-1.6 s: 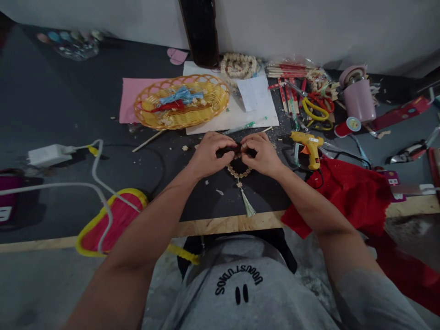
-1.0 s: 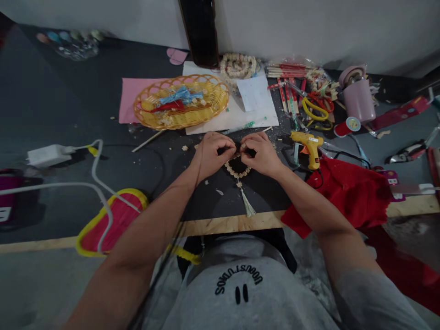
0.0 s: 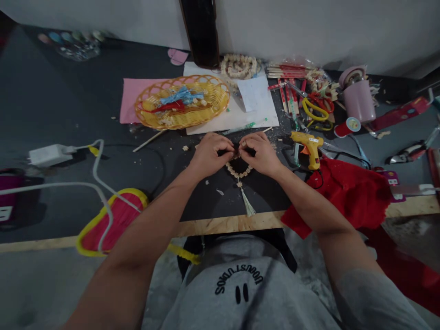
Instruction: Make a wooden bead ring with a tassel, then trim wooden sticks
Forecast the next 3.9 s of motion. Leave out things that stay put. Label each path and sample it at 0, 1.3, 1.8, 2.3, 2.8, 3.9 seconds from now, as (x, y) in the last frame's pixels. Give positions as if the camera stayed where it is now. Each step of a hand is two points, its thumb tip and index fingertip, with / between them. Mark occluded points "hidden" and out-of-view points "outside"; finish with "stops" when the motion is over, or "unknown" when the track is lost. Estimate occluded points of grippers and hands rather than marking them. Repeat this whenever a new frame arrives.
wooden bead ring with tassel and red loop: (239, 167) (239, 165) (239, 164) (239, 165) (239, 165) (250, 131)
short pale wooden stick: (267, 130) hidden (262, 126) (244, 145) (241, 148) (265, 105)
left hand: (234, 152)/(234, 155) (239, 149)/(235, 150) (239, 144)/(235, 146) (237, 142)/(234, 145) (239, 145)/(234, 142) (245, 115)/(248, 111)
right hand: (241, 150)/(241, 153) (267, 134)/(258, 133) (259, 131)/(254, 127) (248, 147)/(247, 147) (245, 149)/(244, 151) (269, 104)/(267, 108)

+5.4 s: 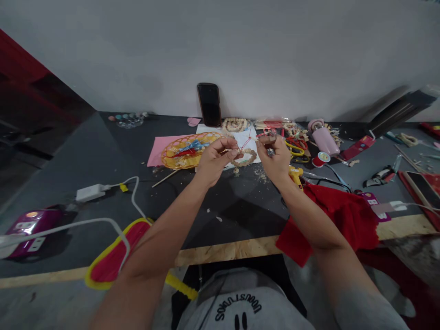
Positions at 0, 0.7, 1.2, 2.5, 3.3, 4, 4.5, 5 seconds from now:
wooden bead ring with tassel and red loop: (243, 158) (242, 157) (244, 134) (233, 112) (234, 114) (235, 100) (237, 95) (235, 111)
short pale wooden stick: (254, 138) (249, 136) (250, 101) (244, 76) (242, 70) (243, 47) (244, 43) (241, 66)
left hand: (240, 151)/(236, 145) (240, 146)/(238, 142) (231, 113)/(236, 114) (229, 111)/(232, 113) (222, 111)/(232, 113) (218, 106)/(232, 109) (215, 97)/(210, 80) unknown
right hand: (260, 142)/(261, 143) (255, 139)/(257, 138) (258, 107)/(260, 100) (251, 79)/(252, 79) (251, 69)/(250, 69) (254, 43)/(254, 54) (255, 38)/(256, 51) (249, 61)/(253, 67)

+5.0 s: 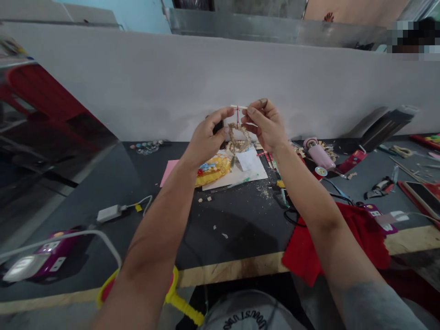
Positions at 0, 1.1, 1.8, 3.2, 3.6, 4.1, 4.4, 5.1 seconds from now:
wooden bead ring with tassel and red loop: (238, 138) (252, 186) (243, 210) (242, 208) (245, 203) (245, 169) (243, 158) (248, 137)
short pale wooden stick: (241, 107) (256, 157) (249, 190) (249, 190) (250, 183) (253, 148) (252, 131) (254, 107)
right hand: (247, 105)/(250, 107) (262, 157)/(266, 156) (253, 189)/(257, 188) (253, 189)/(255, 189) (254, 182)/(256, 181) (259, 147)/(260, 144) (261, 129)/(262, 129) (260, 102)/(264, 104)

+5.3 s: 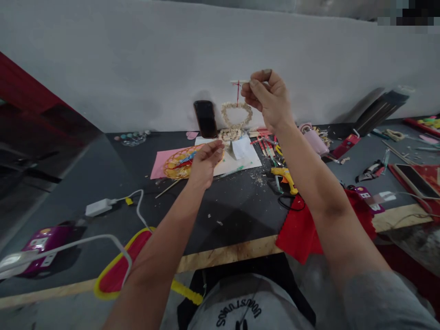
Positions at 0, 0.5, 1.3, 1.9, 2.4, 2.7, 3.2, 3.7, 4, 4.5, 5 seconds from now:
wooden bead ring with tassel and red loop: (236, 116) (231, 111) (229, 112) (222, 113) (217, 114) (216, 116) (217, 116) (222, 121) (223, 117) (231, 102) (228, 97)
short pale wooden stick: (242, 82) (236, 74) (227, 73) (220, 75) (217, 74) (221, 79) (223, 81) (232, 85) (230, 78) (235, 67) (233, 67)
left hand: (225, 149)/(222, 143) (223, 136)/(220, 130) (227, 127)/(232, 132) (222, 128)/(223, 128) (219, 127)/(218, 128) (218, 127)/(216, 130) (218, 127)/(216, 128) (220, 129)/(218, 131) (223, 125)/(221, 125) (218, 132)/(213, 128) (225, 146)/(222, 140)
right hand: (249, 76)/(251, 79) (241, 67)/(248, 71) (233, 67)/(241, 68) (228, 70)/(233, 69) (225, 70)/(230, 70) (226, 70)/(232, 76) (230, 76)/(235, 83) (237, 79)/(241, 84) (237, 74)/(240, 79) (240, 62)/(243, 70) (239, 65)/(241, 70)

